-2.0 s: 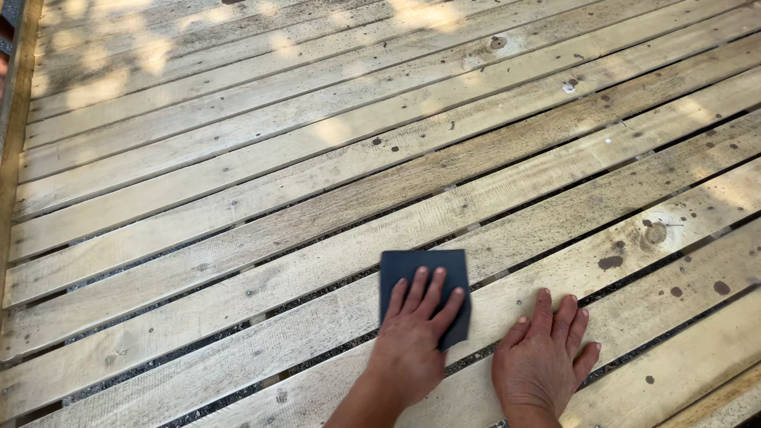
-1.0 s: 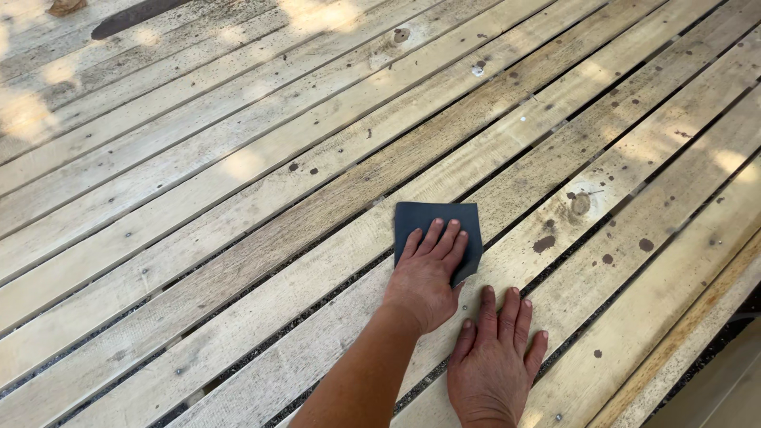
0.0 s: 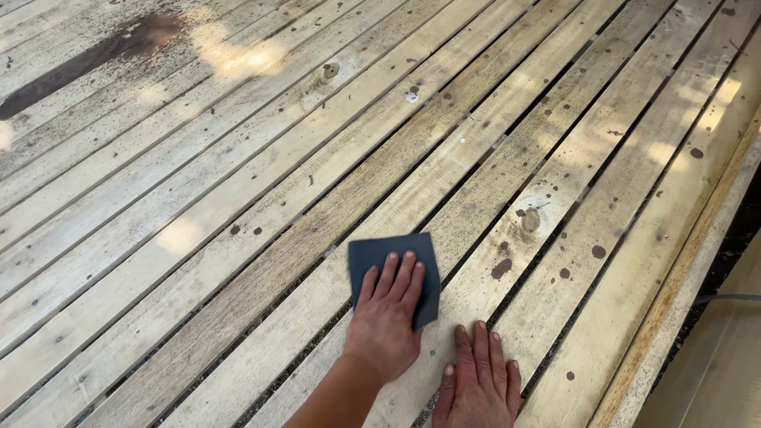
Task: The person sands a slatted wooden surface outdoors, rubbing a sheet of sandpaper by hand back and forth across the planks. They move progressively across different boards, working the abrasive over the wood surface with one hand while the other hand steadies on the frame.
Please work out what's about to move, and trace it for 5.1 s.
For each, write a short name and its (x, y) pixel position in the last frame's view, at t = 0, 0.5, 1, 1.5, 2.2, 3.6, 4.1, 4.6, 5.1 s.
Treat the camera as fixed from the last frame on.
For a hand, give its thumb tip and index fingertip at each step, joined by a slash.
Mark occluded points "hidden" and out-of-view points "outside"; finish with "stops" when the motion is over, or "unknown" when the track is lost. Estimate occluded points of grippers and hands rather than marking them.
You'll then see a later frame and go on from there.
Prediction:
dark sandpaper sheet: (394, 279) (370, 273) (401, 309) (411, 313) (435, 301) (382, 204) (352, 227) (269, 260) (175, 365)
left hand: (417, 326)/(416, 265) (383, 321)/(393, 262) (417, 345)/(435, 304) (436, 345)/(454, 301) (451, 356)/(468, 302) (409, 246)/(395, 188) (383, 264)/(363, 211) (317, 274)/(268, 240) (240, 326)/(175, 322)
right hand: (451, 365)/(466, 326) (485, 273)/(509, 243) (496, 281)/(519, 254) (497, 284)/(516, 256) (500, 292)/(513, 261) (496, 285)/(516, 259) (414, 246)/(434, 211) (417, 244)/(435, 209) (362, 218)/(354, 180)

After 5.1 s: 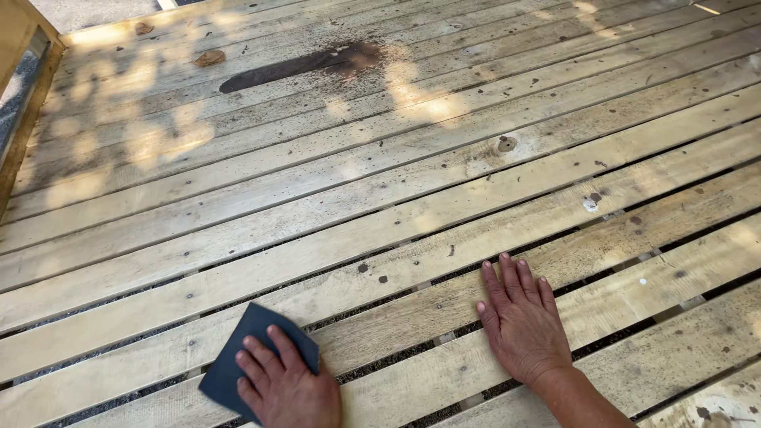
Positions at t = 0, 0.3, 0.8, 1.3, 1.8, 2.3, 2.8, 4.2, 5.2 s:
dark sandpaper sheet: (259, 363) (410, 306) (422, 294) (413, 297) (307, 315) (246, 345) (246, 331) (278, 269) (308, 310)
left hand: (323, 352)/(275, 320) (439, 350)/(424, 292) (450, 335)/(429, 278) (451, 334)/(418, 275) (358, 337)/(312, 291) (311, 340)/(259, 306) (291, 356)/(263, 316) (323, 277)/(288, 243) (358, 319)/(309, 285)
right hand: (482, 301)/(488, 258) (480, 294)/(480, 251) (486, 295)/(484, 251) (489, 293)/(488, 251) (486, 277)/(511, 240) (467, 279)/(491, 238) (458, 275)/(491, 243) (467, 279)/(491, 244) (482, 243)/(476, 220)

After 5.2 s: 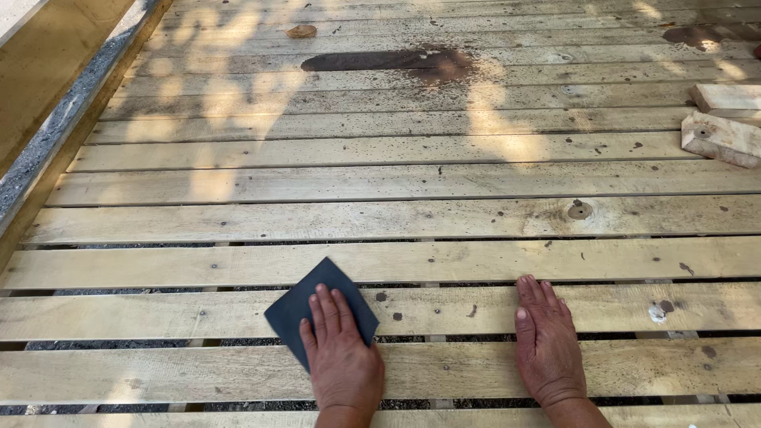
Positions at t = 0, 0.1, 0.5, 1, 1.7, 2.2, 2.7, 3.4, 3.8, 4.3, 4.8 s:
dark sandpaper sheet: (322, 314) (407, 305) (287, 299) (337, 266) (294, 239) (304, 232) (357, 236) (314, 226) (460, 231) (404, 229) (322, 234)
left hand: (367, 339)/(331, 289) (437, 345)/(418, 284) (347, 301)/(309, 265) (375, 297)/(353, 247) (340, 249)/(312, 219) (341, 246)/(324, 211) (381, 255)/(377, 218) (345, 243)/(336, 205) (482, 256)/(478, 215) (430, 260)/(419, 211) (359, 251)/(341, 210)
right hand: (521, 308)/(522, 278) (523, 307)/(523, 279) (492, 316)/(509, 275) (482, 279)/(499, 243) (473, 281)/(493, 242) (472, 257)/(488, 225) (478, 263)/(487, 229) (480, 265)/(488, 231) (470, 281)/(496, 232) (483, 272)/(497, 236) (479, 271)/(499, 235)

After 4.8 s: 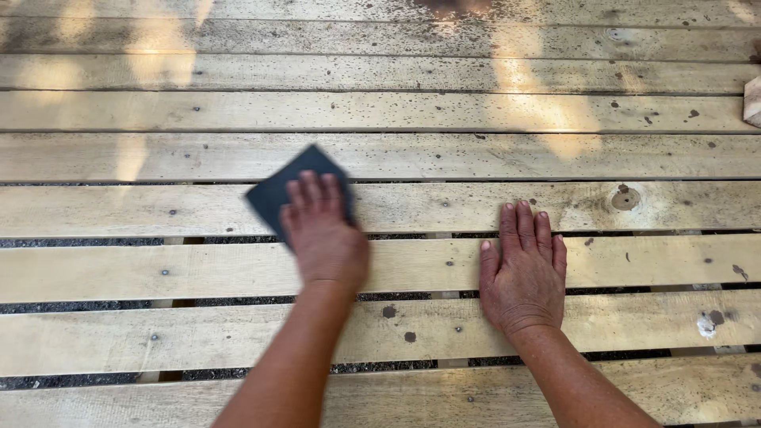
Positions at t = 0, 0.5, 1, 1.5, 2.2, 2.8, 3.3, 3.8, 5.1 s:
dark sandpaper sheet: (302, 197) (221, 226) (214, 240) (227, 240) (254, 213) (350, 188) (169, 228) (204, 232) (327, 199)
left hand: (347, 218)/(324, 167) (282, 234)/(249, 190) (268, 252)/(243, 203) (269, 273)/(262, 214) (301, 231)/(276, 183) (387, 216)/(376, 165) (237, 219)/(193, 188) (253, 246)/(242, 207) (361, 228)/(349, 178)

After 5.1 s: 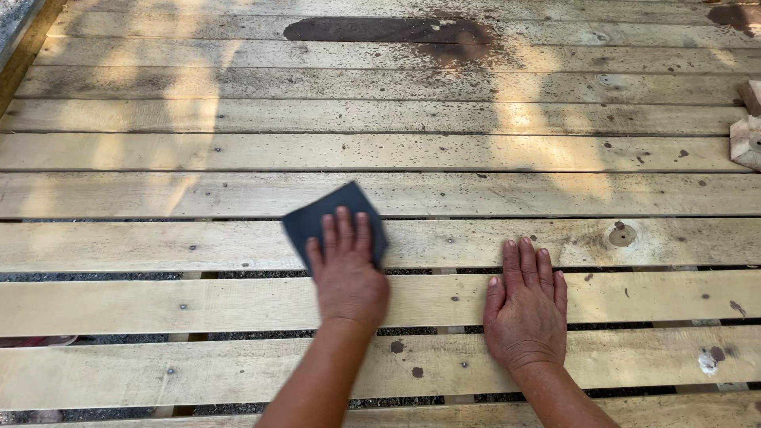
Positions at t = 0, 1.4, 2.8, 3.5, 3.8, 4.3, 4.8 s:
dark sandpaper sheet: (335, 229) (378, 286) (115, 242) (185, 268) (427, 250) (269, 237) (270, 242)
left hand: (367, 258)/(356, 210) (389, 328)/(400, 274) (195, 229)/(160, 205) (234, 295)/(225, 243) (444, 297)/(449, 253) (280, 273)/(292, 263) (281, 275)/(303, 268)

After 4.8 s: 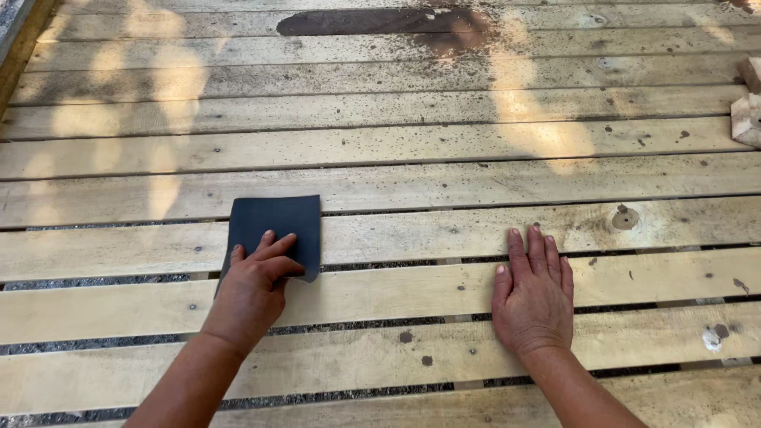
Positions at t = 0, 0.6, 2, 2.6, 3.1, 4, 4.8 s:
dark sandpaper sheet: (274, 240) (350, 228) (287, 234) (298, 234) (406, 232) (469, 226) (342, 238)
left hand: (286, 272)/(308, 265) (354, 263)/(375, 265) (289, 270)/(310, 269) (302, 274)/(324, 268) (406, 276)/(426, 269) (480, 259)/(481, 215) (375, 271)/(381, 228)

